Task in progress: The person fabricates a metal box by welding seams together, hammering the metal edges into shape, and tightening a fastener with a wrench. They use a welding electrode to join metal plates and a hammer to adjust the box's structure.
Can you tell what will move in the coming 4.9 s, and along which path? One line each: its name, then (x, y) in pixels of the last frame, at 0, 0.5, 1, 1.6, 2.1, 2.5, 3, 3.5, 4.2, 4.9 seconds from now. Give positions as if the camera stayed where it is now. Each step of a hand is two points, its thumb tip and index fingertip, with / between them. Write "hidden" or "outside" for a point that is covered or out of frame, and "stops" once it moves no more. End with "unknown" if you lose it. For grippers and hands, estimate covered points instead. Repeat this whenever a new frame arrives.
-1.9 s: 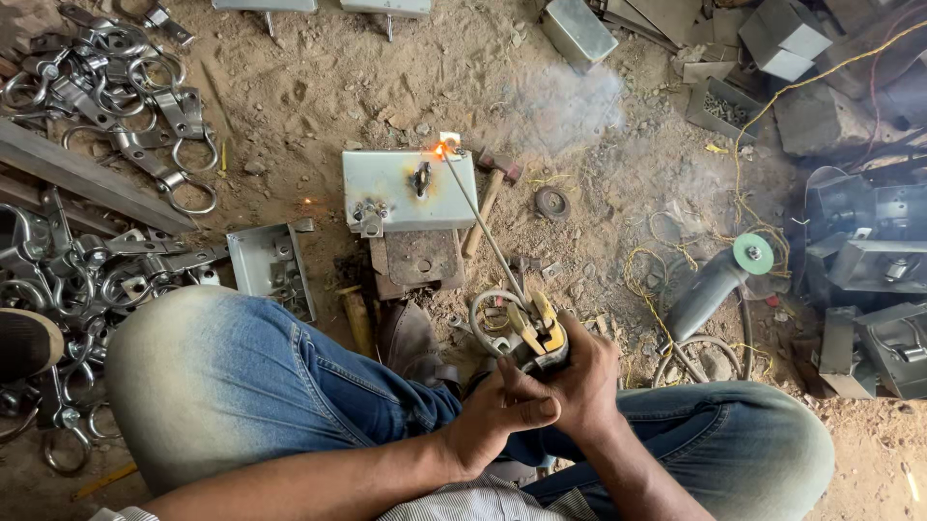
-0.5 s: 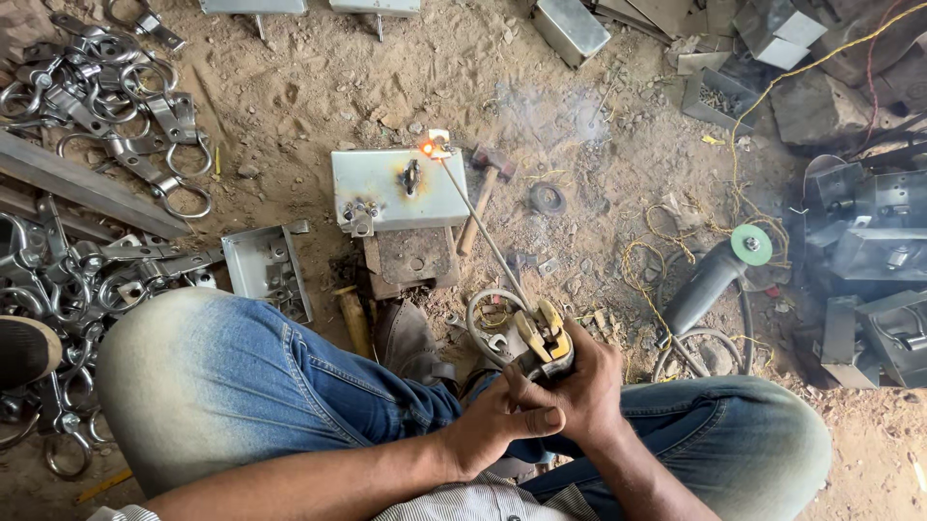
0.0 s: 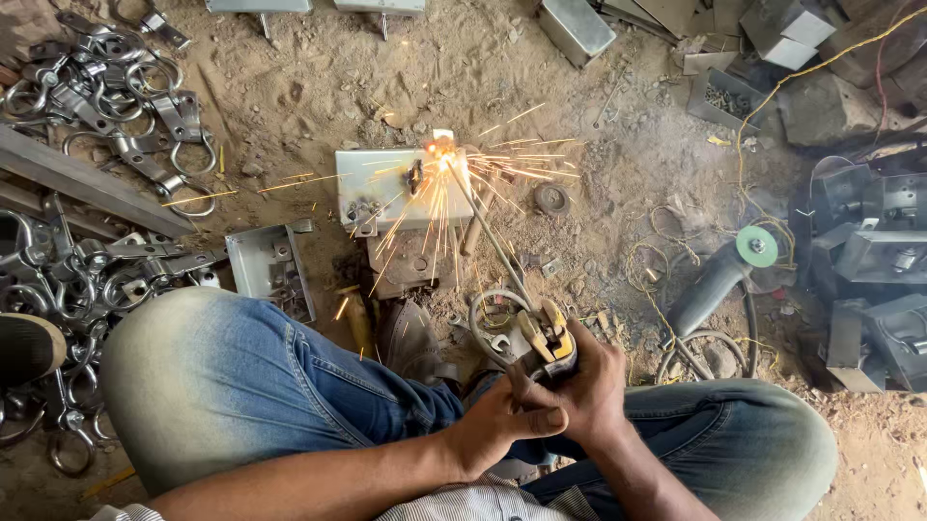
yellow and black welding electrode holder with rod: (547, 339) (547, 339) (553, 337) (550, 338) (558, 338) (550, 337) (546, 335) (568, 340) (605, 304) (593, 262)
left hand: (561, 416)/(559, 431) (559, 421)/(561, 428) (566, 414)/(564, 423) (556, 419)/(568, 360) (549, 416)/(564, 374) (566, 414)/(570, 415) (558, 414)/(565, 356) (560, 413)/(568, 352) (540, 354)/(543, 332) (514, 396)/(535, 332)
right hand: (512, 371)/(545, 338) (511, 374)/(544, 334) (511, 367)/(549, 332) (511, 366)/(540, 333) (510, 369)/(545, 330) (507, 368)/(541, 324) (509, 365)/(535, 323) (522, 365)/(558, 332) (589, 298)/(587, 291) (580, 238)/(576, 249)

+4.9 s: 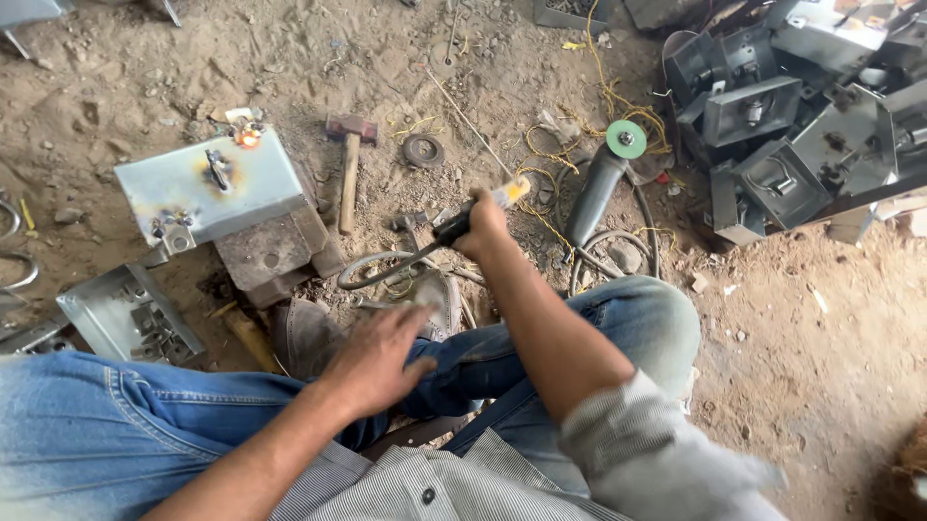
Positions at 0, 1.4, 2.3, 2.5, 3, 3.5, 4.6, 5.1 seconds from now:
yellow and black welding electrode holder with rod: (478, 213) (509, 246) stops
metal box with weld marks and latch tabs: (210, 188) (210, 188) (233, 209) (231, 213) (97, 301) (294, 149) (808, 384) (845, 333)
left hand: (433, 366)/(437, 299) (360, 454)/(355, 411) (360, 424)/(356, 382) (349, 419)/(348, 377) (348, 405)/(339, 366) (355, 412)/(350, 369) unknown
right hand: (474, 191)/(473, 203) (361, 176)/(345, 184) (340, 163)/(331, 175) (327, 153)/(324, 164) (109, 244)/(111, 234) (340, 72)/(331, 49) (835, 377)/(826, 380) (697, 372)/(682, 353)

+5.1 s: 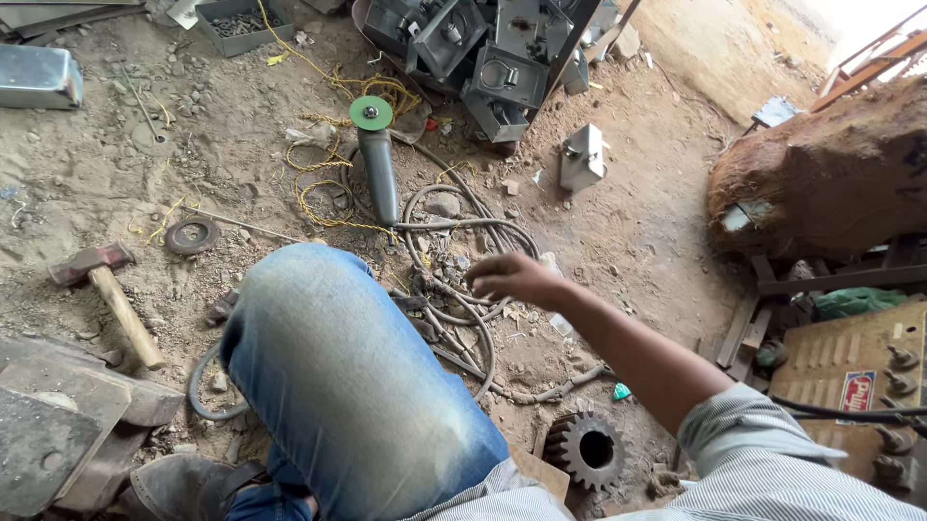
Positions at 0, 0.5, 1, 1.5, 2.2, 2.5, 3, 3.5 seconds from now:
right hand: (477, 282)/(464, 273) (356, 289)/(341, 262) (82, 497)/(34, 476) (200, 473)/(148, 446) (186, 482)/(113, 461) (184, 491)/(112, 468) (199, 472)/(139, 455) (210, 475)/(164, 450)

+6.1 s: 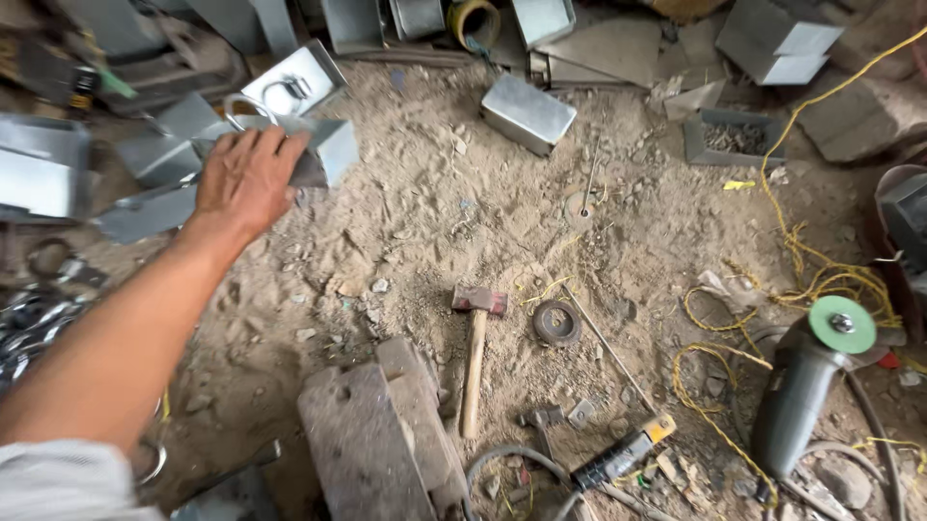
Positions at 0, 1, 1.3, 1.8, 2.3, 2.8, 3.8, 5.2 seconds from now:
open metal box with ring handle: (301, 152) (352, 455) (343, 431) (365, 416) (385, 440) (348, 448) outside (346, 502)
left hand: (285, 195)/(297, 134) (381, 500)/(372, 467) (373, 470)/(356, 460) (392, 434)/(406, 424) (439, 471)/(418, 434) (290, 425)/(282, 405) (298, 495)/(295, 463) (291, 469)/(271, 459)
right hand: outside/(591, 505) outside outside outside outside/(538, 487) (390, 483)/(432, 384) outside/(466, 460) (538, 389)/(546, 371)

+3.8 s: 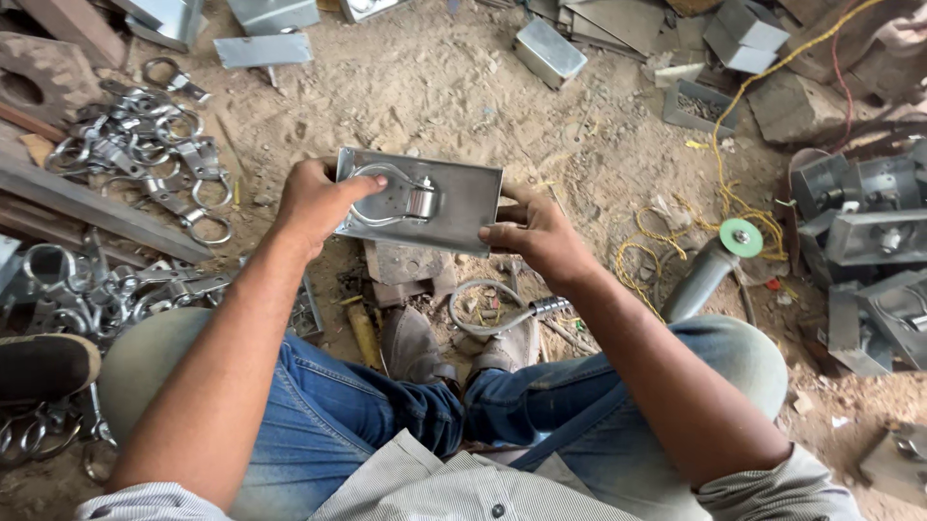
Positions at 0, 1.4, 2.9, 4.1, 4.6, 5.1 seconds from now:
open metal box with ring handle: (419, 201) (404, 201) (421, 212) (401, 200) (398, 199) (404, 191)
small steel wrench: hidden hidden (479, 309) (432, 206) (426, 202) (436, 205)
left hand: (378, 186)/(373, 181) (379, 166)/(377, 140) (409, 181)/(417, 161) (369, 181)/(374, 132) (366, 178)/(377, 126) (373, 166)/(385, 118)
right hand: (484, 231)/(482, 184) (520, 255)/(528, 250) (497, 313)/(495, 312) (452, 209)/(454, 213) (443, 196)/(448, 212) (446, 208)/(451, 220)

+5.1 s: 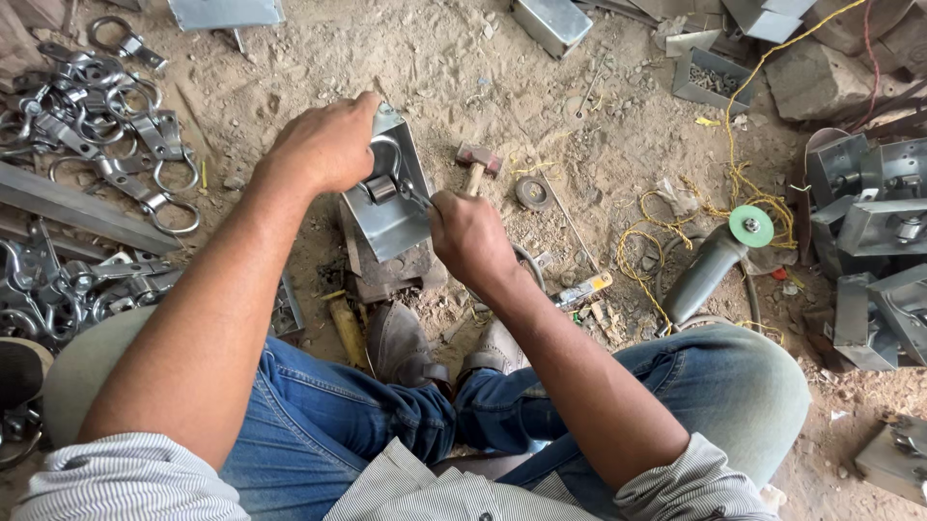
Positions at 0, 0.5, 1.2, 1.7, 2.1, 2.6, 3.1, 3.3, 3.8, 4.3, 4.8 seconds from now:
small steel wrench: (422, 203) (434, 202) (421, 188) (416, 205) (412, 205) (416, 198) (412, 201) (409, 202) (406, 233) (423, 197) (424, 180)
left hand: (349, 160)/(361, 102) (344, 156)/(359, 104) (357, 157)/(382, 114) (355, 161)/(376, 104) (358, 164)/(365, 120) (365, 144)/(382, 108) (364, 143)/(375, 112) (362, 142)/(374, 114) (363, 145)/(383, 110) (364, 143)/(381, 113) (376, 144)/(383, 119)
right hand: (433, 206)/(439, 219) (446, 213)/(445, 212) (438, 188)/(438, 185) (427, 209)/(432, 216) (428, 222)/(423, 209) (434, 213)/(427, 212) (427, 222)/(420, 208) (426, 229)/(419, 208) (429, 250)/(417, 233) (442, 210)/(431, 203) (450, 172)/(440, 163)

